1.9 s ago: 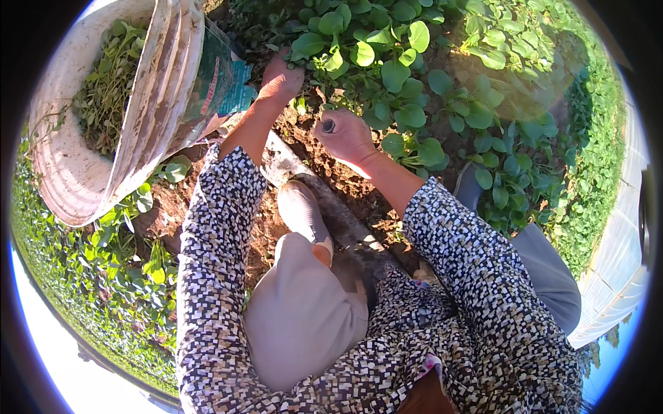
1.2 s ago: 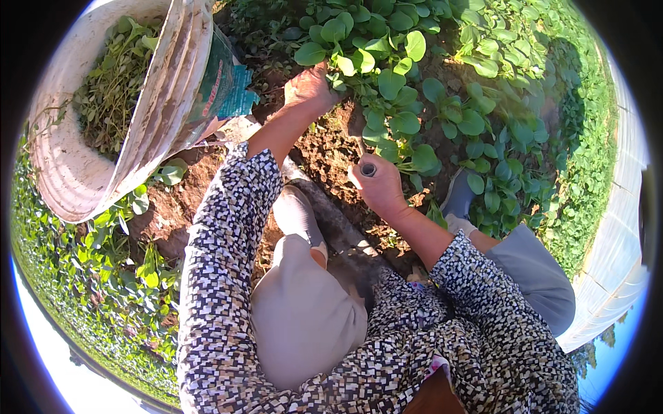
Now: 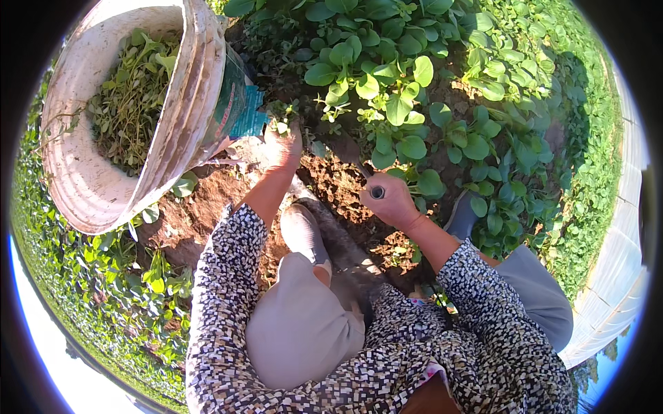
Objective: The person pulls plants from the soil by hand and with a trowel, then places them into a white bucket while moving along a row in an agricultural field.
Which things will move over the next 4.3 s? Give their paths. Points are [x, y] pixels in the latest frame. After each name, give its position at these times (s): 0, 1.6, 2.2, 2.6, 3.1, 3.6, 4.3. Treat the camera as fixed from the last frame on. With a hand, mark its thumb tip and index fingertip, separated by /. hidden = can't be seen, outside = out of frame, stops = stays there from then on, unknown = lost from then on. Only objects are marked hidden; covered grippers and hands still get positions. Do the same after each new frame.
metal hand trowel: [365, 173] [372, 169] [389, 188] [390, 188] [391, 187] [393, 188] [393, 147]
bunch of small green weeds: [282, 116] [301, 114] hidden hidden hidden hidden hidden
bunch of small green weeds: hidden hidden hidden hidden [317, 97] [379, 122] [343, 82]
left hand: [299, 117]/[286, 108] [319, 121]/[316, 102] [282, 131]/[269, 105] [363, 138]/[351, 104] [340, 106]/[339, 105] [377, 134]/[379, 118] [376, 97]/[356, 80]
right hand: [363, 191]/[374, 192] [373, 192]/[384, 197] [395, 214]/[401, 215] [393, 211]/[398, 212] [386, 201]/[395, 204] [389, 201]/[394, 205] [387, 168]/[392, 169]

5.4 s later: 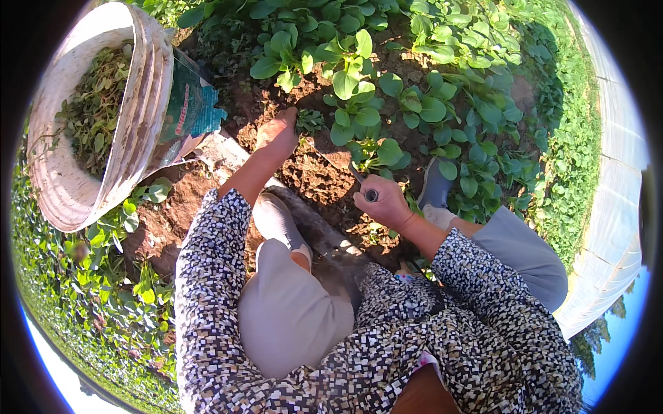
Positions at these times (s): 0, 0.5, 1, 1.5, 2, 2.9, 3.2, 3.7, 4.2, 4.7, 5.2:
metal hand trowel: [352, 171] [346, 166] [349, 172] [350, 185] [380, 183] [451, 263] [451, 271] [498, 282] [534, 151] [514, 151] [485, 45]
bunch of small green weeds: [309, 121] [303, 117] [263, 111] [44, 110] hidden hidden hidden hidden hidden hidden hidden
left hand: [295, 130]/[295, 113] [288, 132]/[285, 112] [276, 125]/[278, 119] unknown
right hand: [358, 196]/[370, 197] [346, 184]/[357, 182] [349, 190]/[357, 189] [360, 214]/[359, 202] [382, 206]/[384, 193] [474, 276]/[471, 277] [477, 279]/[469, 284] [504, 288]/[492, 289] [523, 181]/[515, 189] [567, 213]/[549, 238] [551, 55]/[559, 87]

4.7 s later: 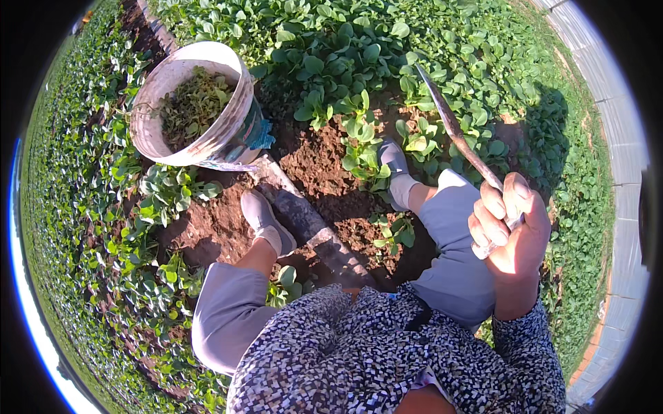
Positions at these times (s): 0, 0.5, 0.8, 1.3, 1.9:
metal hand trowel: [462, 145] [456, 93] [413, 44] outside [303, 30]
left hand: [303, 241]/[298, 240] [280, 236]/[276, 238] [296, 248]/[292, 252] [343, 212]/[343, 217] [191, 44]/[176, 41]
right hand: [523, 181]/[518, 212] [491, 77]/[499, 97] [443, 17]/[450, 32] outside/[426, 3] [314, 31]/[331, 34]

